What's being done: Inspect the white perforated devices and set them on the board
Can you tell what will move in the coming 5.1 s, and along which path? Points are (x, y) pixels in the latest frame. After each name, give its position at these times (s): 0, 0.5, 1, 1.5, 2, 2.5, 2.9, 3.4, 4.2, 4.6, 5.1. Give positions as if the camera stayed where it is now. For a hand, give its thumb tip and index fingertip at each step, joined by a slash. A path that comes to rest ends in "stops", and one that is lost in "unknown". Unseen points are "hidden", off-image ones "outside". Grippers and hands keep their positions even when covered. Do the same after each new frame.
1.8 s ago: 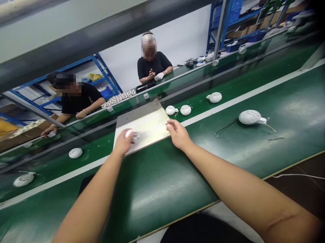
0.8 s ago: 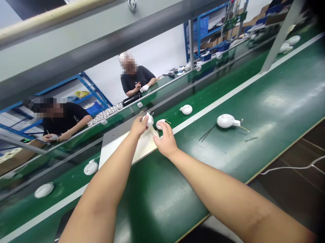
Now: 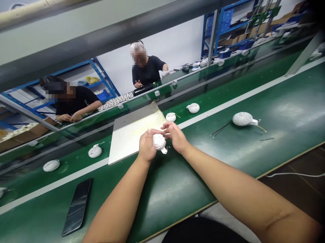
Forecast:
white perforated device: (159, 142) (165, 146) (159, 143) (147, 175) (137, 171) (151, 164) (151, 165) (103, 147) (91, 150) stops
white perforated device: (171, 117) (171, 117) (171, 117) (171, 117) (171, 117) (171, 117) (171, 117) (171, 117) (163, 110) (153, 137) (162, 147)
left hand: (151, 129)/(163, 134) (159, 134)/(169, 141) (157, 140)/(160, 139) (164, 171)/(163, 155) (161, 168)/(158, 151) (167, 168)/(164, 154) (166, 169)/(165, 158) (102, 140)/(102, 144) (165, 110)/(162, 108) (145, 135)/(155, 127) (154, 137)/(169, 137)
right hand: (168, 126)/(162, 128) (168, 130)/(161, 126) (159, 141)/(157, 131) (149, 150)/(148, 151) (146, 161)/(144, 151) (151, 150)/(150, 154) (151, 151)/(152, 157) (162, 134)/(162, 138) (167, 127)/(170, 117) (154, 143)/(154, 135) (169, 128)/(160, 129)

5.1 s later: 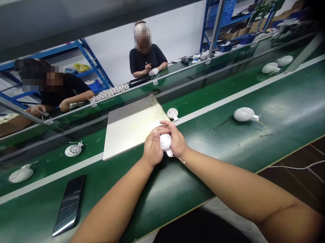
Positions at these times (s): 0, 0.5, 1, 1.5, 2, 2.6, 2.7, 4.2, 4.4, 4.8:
white perforated device: (165, 142) (159, 134) (166, 141) (167, 146) (93, 140) (56, 158) stops
white perforated device: (173, 113) (173, 113) (173, 113) (173, 113) (173, 113) (159, 121) (155, 125) (159, 131) (162, 135) (166, 142)
left hand: (157, 131)/(171, 132) (159, 129)/(160, 123) (173, 146)/(172, 132) (176, 150)/(177, 136) (100, 138)/(90, 135) (141, 120)/(146, 113) (141, 121)/(150, 115) (163, 132)/(159, 123) (168, 138)/(166, 130) (174, 148)/(172, 133)
right hand: (172, 122)/(160, 123) (161, 125)/(157, 126) (167, 122)/(163, 120) (161, 127)/(157, 129) (171, 122)/(172, 118) (166, 120)/(166, 122) (162, 125)/(160, 127) (165, 126)/(160, 123) (171, 126)/(166, 118) (163, 125)/(158, 126)

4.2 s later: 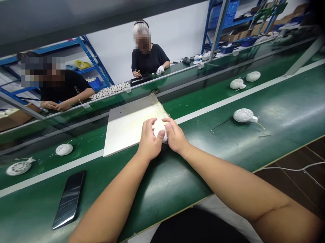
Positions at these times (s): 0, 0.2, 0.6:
white perforated device: (160, 130) (163, 133) (166, 140)
left hand: (164, 130)/(159, 121) (169, 136)/(166, 128) (174, 146)/(172, 132)
right hand: (166, 124)/(161, 121) (172, 124)/(167, 117) (163, 123)/(159, 125)

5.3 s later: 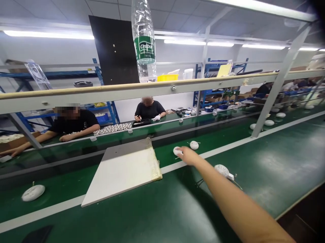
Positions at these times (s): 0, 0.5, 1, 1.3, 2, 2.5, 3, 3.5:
white perforated device: (178, 151) (166, 158) (150, 184) (152, 190) (158, 197) (160, 203) (158, 192) (163, 202)
right hand: (178, 153)/(176, 149) (170, 159)/(171, 160) (159, 180)/(154, 176) (154, 191)/(149, 185) (162, 175)/(153, 177) (162, 177)/(153, 176) (161, 189)/(157, 173) (159, 181)/(153, 179)

